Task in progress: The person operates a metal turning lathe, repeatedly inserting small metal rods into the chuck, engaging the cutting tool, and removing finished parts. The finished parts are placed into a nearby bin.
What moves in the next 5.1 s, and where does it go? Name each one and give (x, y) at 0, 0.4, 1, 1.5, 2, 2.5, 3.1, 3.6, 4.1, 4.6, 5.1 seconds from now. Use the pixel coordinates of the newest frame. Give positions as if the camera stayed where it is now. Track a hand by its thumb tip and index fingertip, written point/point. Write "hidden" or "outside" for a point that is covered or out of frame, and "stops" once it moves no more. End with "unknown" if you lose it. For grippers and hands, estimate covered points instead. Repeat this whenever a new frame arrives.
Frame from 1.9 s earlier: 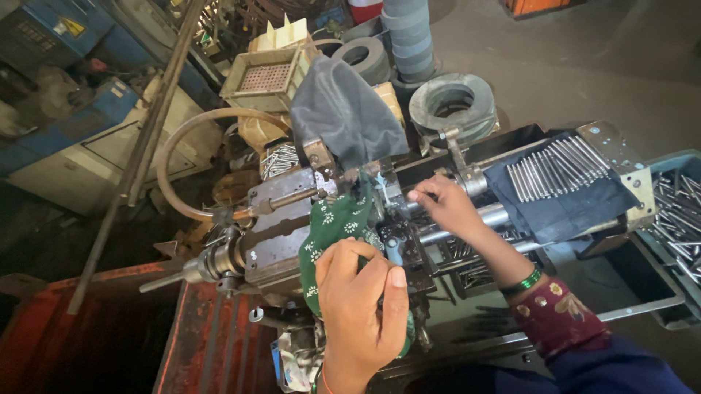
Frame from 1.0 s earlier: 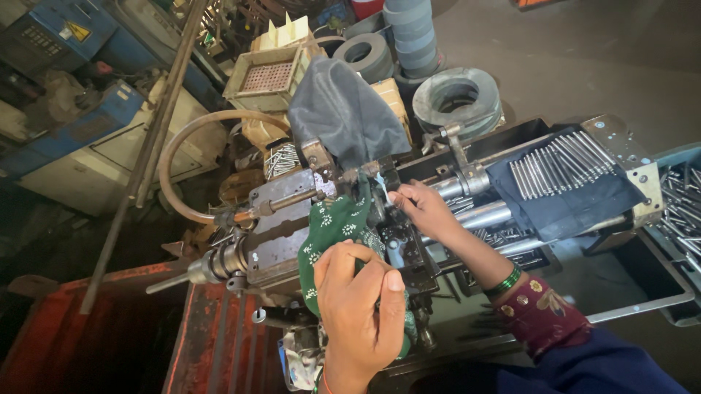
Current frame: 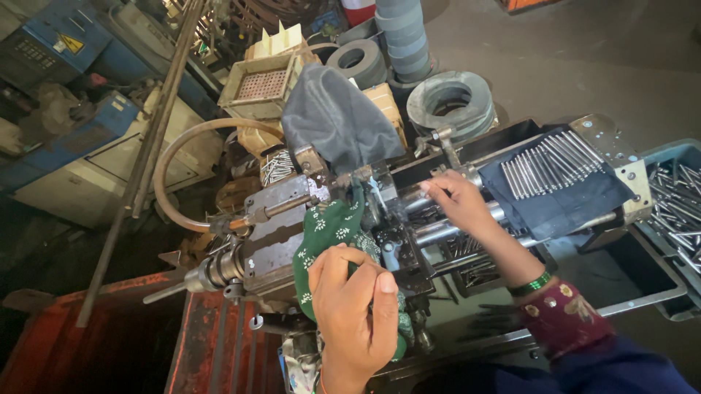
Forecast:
small steel rod: (416, 194) (407, 195) (395, 203) hidden hidden hidden hidden hidden hidden hidden hidden
right hand: (423, 188)/(424, 189) (422, 183)/(413, 185) (406, 195)/(394, 206) (404, 202)/(385, 195) (407, 206)/(387, 194) stops

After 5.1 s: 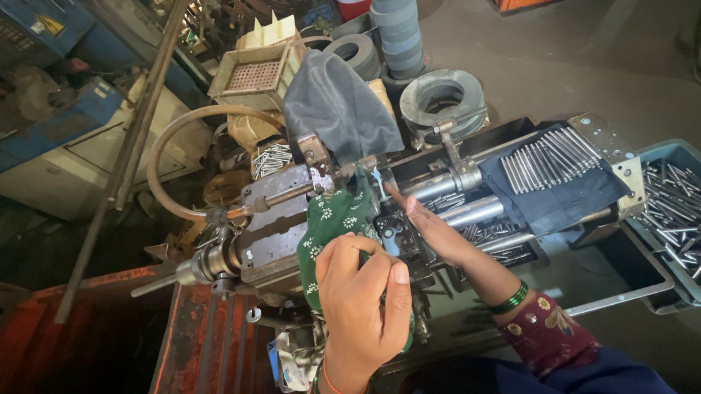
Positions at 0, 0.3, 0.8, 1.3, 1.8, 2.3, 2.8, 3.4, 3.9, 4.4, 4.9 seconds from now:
small steel rod: hidden hidden hidden hidden hidden hidden hidden hidden (505, 171) (503, 156) (466, 164)
right hand: (409, 202)/(389, 187) (410, 199)/(388, 187) (410, 199)/(390, 186) (493, 160)/(500, 157) (497, 162)/(510, 159) (496, 161)/(510, 160) (492, 164)/(508, 159) (484, 164)/(508, 153) (501, 170)/(507, 158) (485, 167)/(486, 148) (419, 172)/(414, 162)

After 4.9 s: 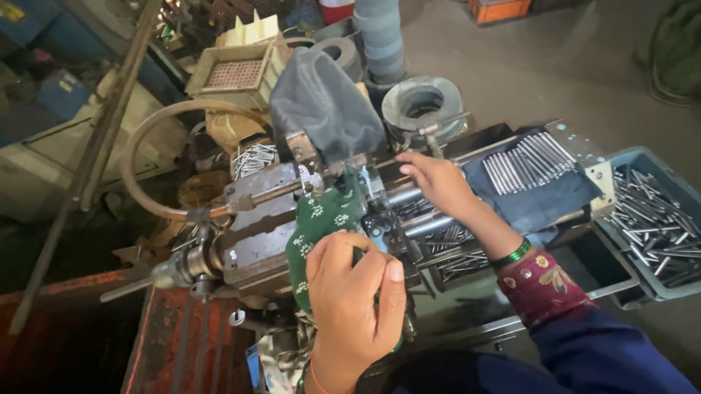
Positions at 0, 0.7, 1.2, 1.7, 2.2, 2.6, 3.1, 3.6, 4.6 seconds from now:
small steel rod: (452, 161) (409, 171) (412, 170) (412, 170) (411, 169) (409, 168) (402, 177) (370, 199) (383, 193)
left hand: (398, 265)/(392, 268) (400, 274)/(394, 274) (396, 271)/(391, 274) (393, 278)/(395, 278) (390, 281)/(391, 277) (388, 280)/(391, 275) (388, 275)/(390, 272) stops
right hand: (406, 168)/(401, 158) (404, 171)/(395, 171) (401, 172)/(393, 168) (401, 175)/(395, 164) (402, 174)/(396, 165) (402, 174)/(396, 157) (395, 180)/(398, 176) (373, 191)/(387, 201) (390, 187)/(396, 196)

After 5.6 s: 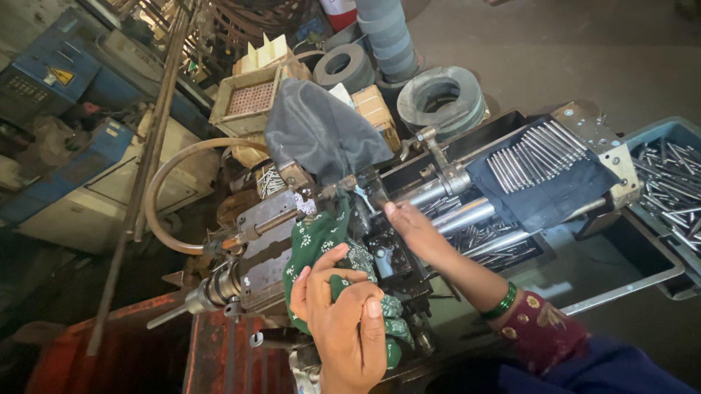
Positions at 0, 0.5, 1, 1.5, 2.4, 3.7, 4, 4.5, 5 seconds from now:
right hand: (388, 209)/(380, 206) (392, 215)/(382, 206) (394, 217)/(382, 208) (395, 216)/(381, 207) (397, 215)/(382, 209) (396, 214)/(381, 210) (393, 217)/(381, 208) (488, 145)/(493, 134) (518, 142)/(522, 135)

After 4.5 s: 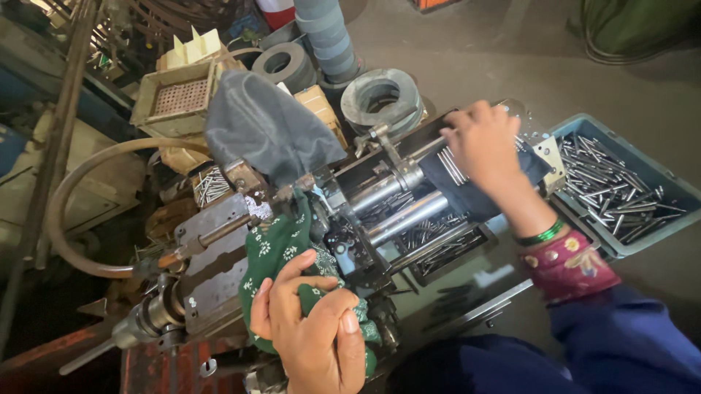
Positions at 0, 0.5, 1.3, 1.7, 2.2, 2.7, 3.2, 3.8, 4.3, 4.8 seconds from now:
right hand: (443, 136)/(447, 124) (469, 131)/(472, 125) (376, 178)/(380, 176) stops

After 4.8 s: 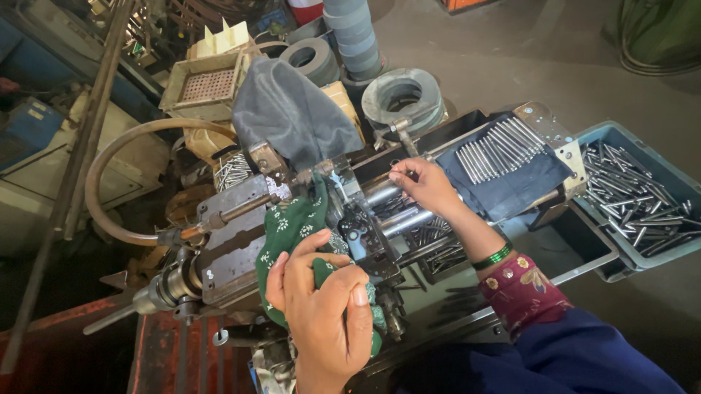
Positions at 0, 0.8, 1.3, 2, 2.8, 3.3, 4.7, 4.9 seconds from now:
small steel rod: (393, 170) (393, 169) (393, 172) (388, 179) (390, 174) (393, 178) (350, 203) (350, 202)
right hand: (391, 176)/(393, 176) (391, 176)/(392, 175) (390, 181)/(392, 177) (390, 184)/(388, 178) (392, 180)/(394, 181) (396, 177)/(393, 180) (351, 197)/(367, 205) (351, 198)/(367, 205)

